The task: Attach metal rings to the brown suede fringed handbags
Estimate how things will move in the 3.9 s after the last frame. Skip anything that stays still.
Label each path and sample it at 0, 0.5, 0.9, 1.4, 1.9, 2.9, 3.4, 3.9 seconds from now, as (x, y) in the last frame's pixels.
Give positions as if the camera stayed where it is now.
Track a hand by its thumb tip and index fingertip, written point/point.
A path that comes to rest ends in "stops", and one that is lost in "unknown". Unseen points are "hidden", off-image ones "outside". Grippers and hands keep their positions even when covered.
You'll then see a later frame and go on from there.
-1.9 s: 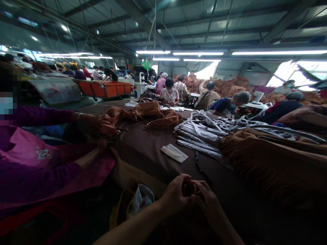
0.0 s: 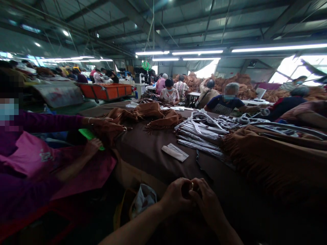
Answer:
brown suede fringed handbag: (187, 220) (187, 221) (186, 221) (185, 220) (186, 220) (184, 224) (181, 221) (180, 220)
gold metal ring: (192, 185) (193, 185) (192, 185) (191, 186) (193, 183) (190, 186) (186, 184) (186, 183)
left hand: (196, 206)/(193, 185) (195, 206)/(192, 185) (194, 206)/(191, 184) (194, 204)/(192, 183) (195, 205)/(191, 184) (194, 208)/(190, 186) (190, 204)/(187, 182) (190, 204)/(186, 182)
right hand: (192, 190)/(191, 183) (191, 186)/(188, 184) (191, 188)/(189, 182) (190, 190)/(190, 180) (194, 185)/(189, 186) (189, 189)/(186, 189) (185, 188)/(184, 181) (185, 187)/(183, 180)

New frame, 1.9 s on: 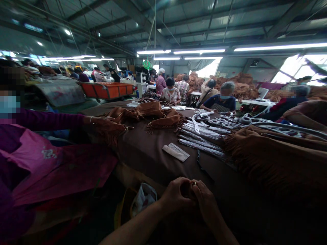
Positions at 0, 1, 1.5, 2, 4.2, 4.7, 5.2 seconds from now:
brown suede fringed handbag: (186, 220) (184, 225) (181, 222) (180, 220) hidden (186, 205) (187, 214)
white-wrapped bag strap: hidden hidden hidden hidden (202, 149) (202, 156) (210, 191)
gold metal ring: (194, 183) (191, 187) (187, 184) (187, 183) hidden (185, 179) (185, 182)
right hand: (195, 185)/(189, 186) (190, 189)/(186, 189) (186, 188)/(184, 181) (185, 187)/(184, 180) (183, 139)/(184, 142) (181, 147)/(184, 151) (184, 180)/(192, 187)

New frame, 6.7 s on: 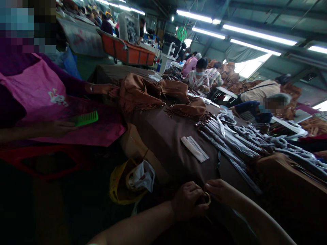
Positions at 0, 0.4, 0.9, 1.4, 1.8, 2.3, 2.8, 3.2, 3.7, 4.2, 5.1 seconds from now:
brown suede fringed handbag: (197, 228) (197, 233) (201, 238) (200, 241) (200, 244) outside outside outside outside outside outside
white-wrapped bag strap: (240, 218) (244, 226) (252, 242) outside outside outside outside (227, 229) outside outside outside
gold metal ring: (206, 198) (206, 201) (210, 208) (211, 211) (207, 212) (203, 202) hidden hidden hidden hidden hidden
left hand: (210, 211)/(206, 199) (210, 215)/(207, 201) (212, 224)/(210, 208) (214, 226)/(210, 209) (207, 212)/(203, 207) (204, 208)/(199, 203) (214, 236)/(213, 222) (196, 191)/(189, 190) outside outside outside
right hand: (203, 185)/(212, 194) (204, 187)/(212, 196) (205, 196)/(216, 204) (213, 204)/(220, 215) (210, 204)/(218, 218) (204, 208)/(214, 225) unknown

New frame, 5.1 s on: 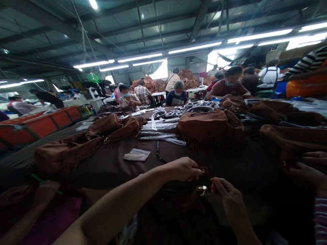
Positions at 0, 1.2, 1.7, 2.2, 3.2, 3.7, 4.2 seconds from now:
brown suede fringed handbag: (179, 218) (171, 204) (167, 207) (156, 212) (145, 220) (149, 225) (150, 227)
white-wrapped bag strap: (174, 174) (178, 172) (177, 175) (164, 171) (162, 177) (170, 178) (174, 173)
left hand: (204, 173)/(198, 179) (144, 177)/(139, 180) (144, 189)/(143, 180) (149, 190)/(147, 182) (153, 194)/(143, 175) (154, 197)/(150, 183) (153, 202)/(150, 182)

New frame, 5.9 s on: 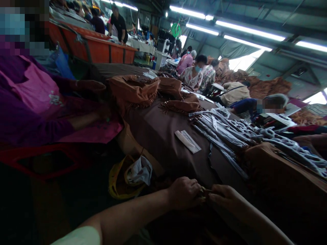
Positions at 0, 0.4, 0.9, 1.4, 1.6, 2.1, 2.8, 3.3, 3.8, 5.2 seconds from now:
brown suede fringed handbag: (192, 225) (193, 230) (192, 228) (193, 229) (192, 235) (190, 225) (191, 225) (198, 228) stops
white-wrapped bag strap: (238, 221) (239, 225) (238, 227) (241, 230) (245, 229) (243, 230) (238, 234) (248, 231) (246, 230) (245, 230)
gold metal ring: (203, 193) (204, 210) (200, 198) (201, 197) (203, 203) (200, 186) (201, 190) (204, 194) (203, 198) (202, 198)
left hand: (206, 205)/(199, 193) (204, 219)/(197, 205) (207, 213)/(200, 192) (207, 208)/(195, 195) (207, 223)/(196, 203) (204, 196)/(197, 189) (206, 202)/(203, 194) (208, 208)/(203, 192) (208, 213)/(202, 197) (207, 212)/(202, 195)
right hand: (209, 195)/(218, 201) (210, 205)/(220, 207) (200, 189)/(207, 199) (204, 198)/(213, 206) (206, 203)/(216, 208) (206, 186)/(209, 191) (208, 192)/(208, 202) (211, 185)/(214, 195) (207, 185)/(210, 194) (206, 191)/(212, 197)

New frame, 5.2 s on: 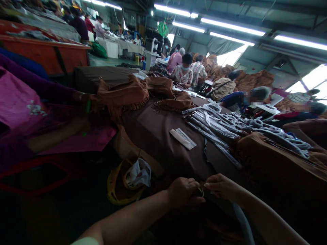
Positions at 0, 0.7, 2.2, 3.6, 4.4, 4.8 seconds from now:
brown suede fringed handbag: (197, 223) (196, 224) (196, 229) outside outside outside
white-wrapped bag strap: (240, 216) (240, 217) (237, 232) (264, 216) (246, 207) (243, 211)
left hand: (206, 205)/(200, 189) (205, 205)/(199, 191) (203, 210)/(199, 188) (286, 228)/(263, 221) (280, 211)/(263, 194) (298, 241)/(276, 235)
right hand: (202, 185)/(209, 190) (204, 190)/(212, 196) (200, 191)/(204, 201) outside/(301, 223) outside/(298, 239) outside

